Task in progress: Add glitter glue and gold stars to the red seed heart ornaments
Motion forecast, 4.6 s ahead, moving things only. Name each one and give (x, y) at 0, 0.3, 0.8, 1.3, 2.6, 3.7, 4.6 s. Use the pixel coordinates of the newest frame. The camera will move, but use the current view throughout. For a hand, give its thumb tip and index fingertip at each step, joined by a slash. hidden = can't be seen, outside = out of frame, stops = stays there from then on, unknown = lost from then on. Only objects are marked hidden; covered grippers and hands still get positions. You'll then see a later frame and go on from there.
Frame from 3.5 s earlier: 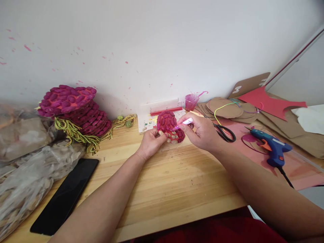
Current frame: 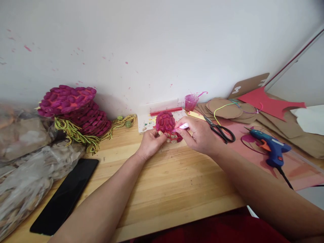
white and pink glitter glue brush: (180, 128) (180, 127) (181, 127) (180, 128) (186, 121) (193, 94) (191, 121)
right hand: (177, 129)/(177, 130) (177, 129)/(176, 130) (178, 128)/(177, 129) (177, 129)/(176, 130) (183, 122)/(183, 123) (191, 95)/(193, 95) (188, 116)/(194, 115)

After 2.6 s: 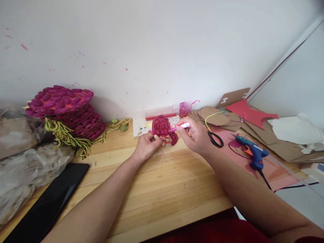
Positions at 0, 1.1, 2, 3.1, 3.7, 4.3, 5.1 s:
white and pink glitter glue brush: (180, 127) (187, 102) (184, 126) (180, 129) stops
left hand: (164, 139)/(158, 144) (162, 136)/(157, 141) (163, 137)/(159, 142) (165, 138)/(164, 139) (163, 138)/(159, 142) stops
right hand: (177, 127)/(177, 128) (185, 102)/(186, 103) (182, 122)/(187, 122) (179, 128)/(180, 128) stops

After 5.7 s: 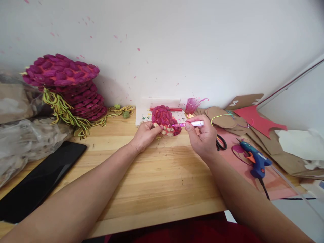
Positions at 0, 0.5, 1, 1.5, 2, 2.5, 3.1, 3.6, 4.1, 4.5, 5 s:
right hand: (187, 124)/(189, 123) (185, 125)/(186, 124) (184, 126)/(185, 125) (187, 125)/(188, 124) (186, 125)/(187, 124) (189, 122)/(190, 123) (187, 123)/(189, 124) (186, 125)/(187, 125) (185, 125)/(187, 127) (184, 125)/(187, 127) (182, 128)/(184, 128)

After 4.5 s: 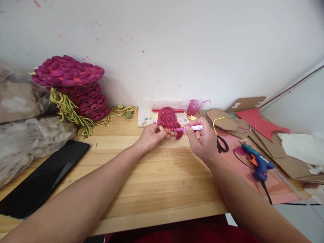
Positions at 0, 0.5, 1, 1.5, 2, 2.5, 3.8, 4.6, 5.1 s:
red seed heart ornament: (169, 122) (169, 123) (168, 123) (168, 122) (171, 120) (173, 120) (173, 116) (173, 115) (171, 114)
white and pink glitter glue brush: (188, 128) (186, 129) (185, 129) (185, 129) (192, 125) (193, 125) (199, 123) stops
right hand: (187, 127)/(189, 128) (184, 129)/(186, 129) (184, 129)/(185, 129) (185, 128)/(187, 129) (192, 124)/(194, 126) (192, 123)/(194, 125) (200, 120)/(202, 124) stops

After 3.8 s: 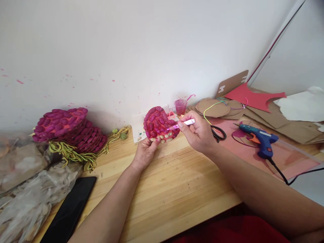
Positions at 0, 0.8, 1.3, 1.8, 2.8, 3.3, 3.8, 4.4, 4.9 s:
white and pink glitter glue brush: (180, 125) (181, 125) (180, 126) (179, 127) (179, 127) (178, 128) (177, 129) stops
right hand: (180, 122)/(183, 125) (180, 123)/(184, 125) (179, 124)/(183, 125) (177, 127)/(178, 127) (177, 127)/(179, 127) (176, 128)/(178, 128) (175, 128)/(177, 130) (176, 128)/(178, 129) (175, 130)/(176, 132)

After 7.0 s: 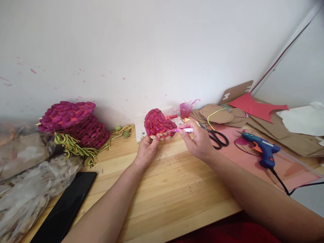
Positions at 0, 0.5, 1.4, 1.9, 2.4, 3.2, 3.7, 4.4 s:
white and pink glitter glue brush: (182, 130) (187, 125) (189, 101) (185, 104) (195, 114) (182, 133) (186, 130) (186, 130)
right hand: (180, 131)/(180, 131) (187, 122)/(188, 123) (187, 103)/(188, 102) (182, 105)/(186, 106) (192, 107)/(197, 110) (181, 132)/(183, 133) (183, 130)/(186, 130) (183, 130)/(186, 131)

